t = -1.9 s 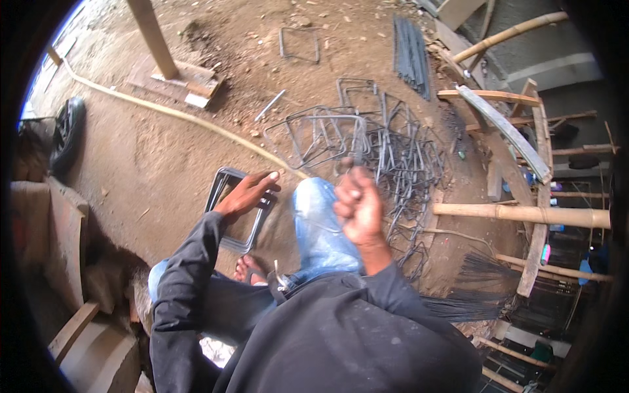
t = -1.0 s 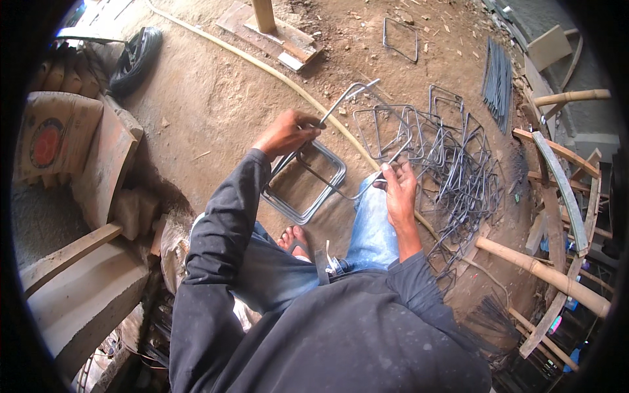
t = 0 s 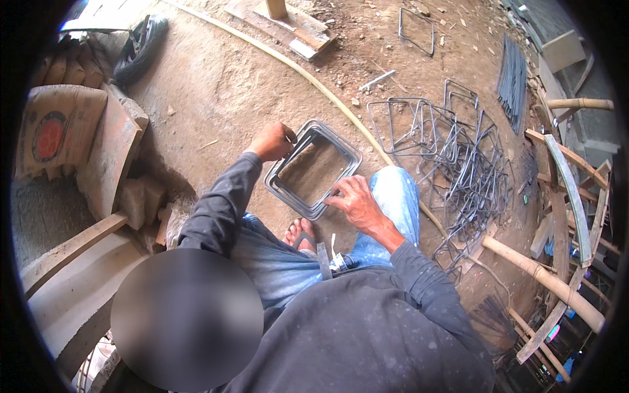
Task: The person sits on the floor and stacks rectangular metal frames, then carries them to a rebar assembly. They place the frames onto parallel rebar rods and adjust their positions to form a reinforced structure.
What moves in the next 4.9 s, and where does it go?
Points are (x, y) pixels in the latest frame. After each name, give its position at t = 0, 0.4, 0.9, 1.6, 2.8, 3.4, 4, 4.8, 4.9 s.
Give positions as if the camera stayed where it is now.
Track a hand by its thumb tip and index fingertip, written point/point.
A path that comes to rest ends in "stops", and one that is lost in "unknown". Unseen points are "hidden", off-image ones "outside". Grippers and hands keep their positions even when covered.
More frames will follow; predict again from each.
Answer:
rectangular steel rebar frame: hidden hidden hidden (455, 229) (402, 191) (403, 162) hidden hidden hidden
rectangular steel rebar frame: hidden hidden hidden hidden hidden hidden hidden (456, 263) (465, 234)
left hand: (288, 148)/(294, 143) (294, 144)/(290, 145) (287, 146)/(287, 140) (290, 150)/(286, 132) (370, 154)/(371, 159) (361, 140)/(355, 121) (343, 155)/(339, 138) (362, 160)/(358, 145) (367, 160)/(362, 146)
right hand: (341, 204)/(329, 202) (333, 200)/(328, 198) (432, 212)/(437, 209) (429, 236)/(440, 236) (457, 209)/(438, 221) (435, 193)/(423, 189) (436, 232)/(436, 238) (477, 268)/(464, 272) (491, 261)/(479, 271)

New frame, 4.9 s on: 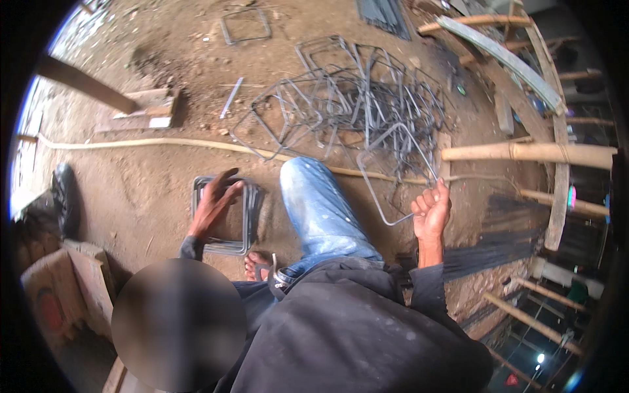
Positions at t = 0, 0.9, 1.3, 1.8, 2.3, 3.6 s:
rectangular steel rebar frame: (397, 174) (223, 171) (228, 213) (225, 233) (222, 202) (217, 215)
left hand: (241, 184)/(238, 171) (161, 167)/(168, 155) (184, 166)/(194, 160) (163, 178)/(218, 165) (155, 172)/(188, 179) (199, 197)/(182, 183)
right hand: (443, 181)/(437, 199) (288, 184)/(279, 170) (246, 246)/(242, 240) (216, 259)/(209, 236) (248, 195)/(245, 190) (382, 209)/(397, 201)

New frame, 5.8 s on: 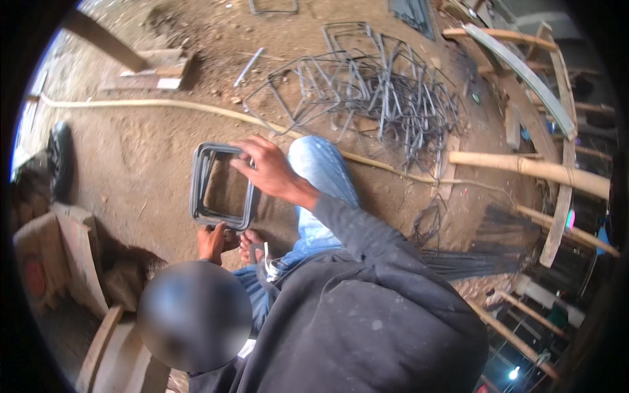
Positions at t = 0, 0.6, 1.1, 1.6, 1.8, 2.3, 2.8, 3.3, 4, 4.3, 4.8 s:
rectangular steel rebar frame: hidden (427, 215) (417, 186) (277, 163) (228, 168) (206, 171) (219, 183) stops
rectangular steel rebar frame: hidden hidden hidden hidden hidden hidden hidden (434, 211) (427, 215) (432, 209) (357, 171)
left hand: (225, 220)/(225, 224) (191, 210)/(177, 219) (183, 181)/(175, 178) (208, 167)/(219, 155) (187, 190)/(189, 181) (185, 215)/(179, 204) (207, 218)/(211, 213) (212, 230)/(211, 215) (211, 218)/(206, 208) (218, 209)/(212, 197) (173, 167)/(187, 168)
right hand: (237, 161)/(237, 146) (399, 209)/(417, 212) (436, 172)/(423, 173) (360, 129)/(336, 136) (284, 117)/(269, 118) (247, 111)/(236, 110) (254, 143)/(242, 142) (352, 157)/(352, 152) (402, 212)/(415, 217) (414, 203)/(413, 209) (362, 199)/(355, 205)

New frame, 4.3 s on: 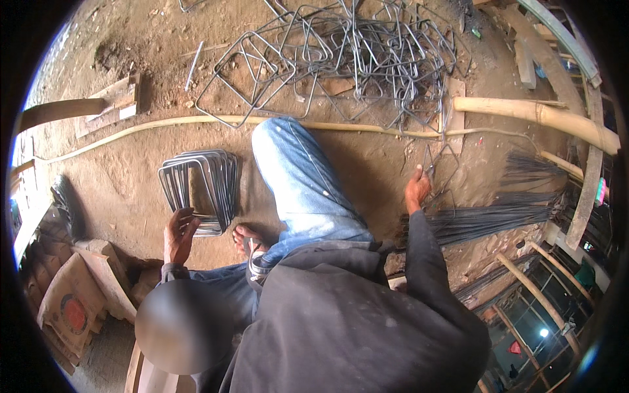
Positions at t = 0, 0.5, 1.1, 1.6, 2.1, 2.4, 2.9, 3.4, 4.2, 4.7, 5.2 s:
rectangular steel rebar frame: (440, 172) (299, 168) (184, 202) (195, 194) (189, 195) (189, 195) (189, 195) (189, 195) hidden hidden hidden
rectangular steel rebar frame: hidden hidden hidden hidden (433, 179) (431, 169) (422, 161) (362, 140) (158, 233) (180, 205) (187, 190)
left hand: (197, 221)/(192, 210) (141, 202)/(158, 194) (171, 203)/(165, 194) (179, 194)/(170, 189) (175, 193)/(161, 185) (174, 196)/(159, 189) (180, 195)/(162, 186) (177, 183)/(154, 170) (196, 260)/(195, 255) (213, 235)/(210, 231) (211, 239)/(204, 229)
right hand: (418, 166)/(420, 171) (318, 196)/(317, 201) (218, 237)/(221, 235) (216, 240)/(210, 228) (387, 138)/(392, 138) (407, 168)/(426, 170) (403, 173)/(426, 174) (378, 146)/(390, 134) (199, 154)/(184, 149) (210, 162)/(203, 156) (348, 149)/(351, 142)

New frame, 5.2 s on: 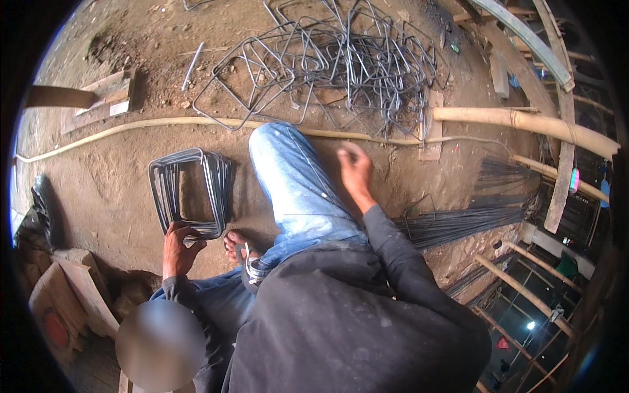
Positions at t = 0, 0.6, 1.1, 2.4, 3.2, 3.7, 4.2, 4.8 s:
rectangular steel rebar frame: (421, 214) (417, 212) (416, 214) (143, 213) (179, 206) (185, 202) stops
left hand: (204, 245)/(196, 235) (205, 232)/(193, 217) (213, 229)/(197, 215) (128, 173)/(142, 154) (157, 195)/(157, 191) (159, 197)/(154, 189) (164, 196)/(151, 183) (164, 189)/(151, 174)
right hand: (340, 155)/(342, 148) (393, 217)/(408, 215) (390, 211)/(404, 212) (237, 200)/(223, 183) (220, 241)/(236, 229) (224, 220)/(238, 210) (245, 156)/(253, 152) (237, 137)/(239, 121)

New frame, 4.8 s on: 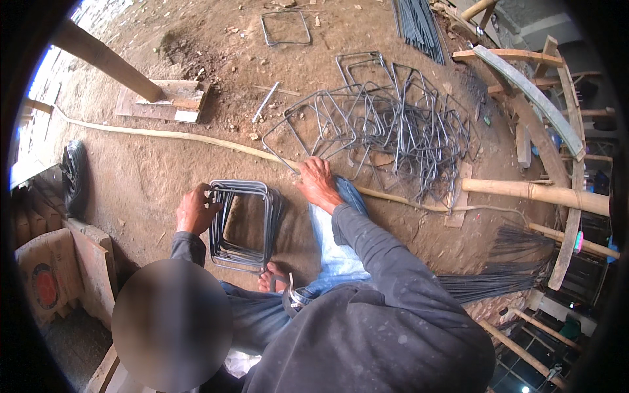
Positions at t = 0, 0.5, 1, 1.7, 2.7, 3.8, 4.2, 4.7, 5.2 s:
rectangular steel rebar frame: (294, 140) (312, 127) (314, 128) (316, 127) (326, 95) (309, 94) (350, 105) (356, 110) (353, 112)
rectangular steel rebar frame: hidden hidden hidden (347, 116) (345, 111) (291, 92) (309, 94) (321, 98) (322, 108)
left hand: (219, 207)/(208, 189) (219, 206)/(208, 189) (221, 207)/(211, 189) (221, 210)/(210, 191) (223, 208)/(214, 188) (220, 200)/(211, 182) (279, 123)/(272, 122) (302, 107)/(298, 111) (306, 123)/(305, 129)
right hand: (295, 179)/(300, 165) (340, 134)/(340, 145) (324, 158)/(331, 166) (316, 135)/(320, 152) (368, 126)/(353, 124) (311, 110)/(311, 110) (351, 139)/(351, 135) (355, 145)/(355, 142) (355, 145)/(355, 143)

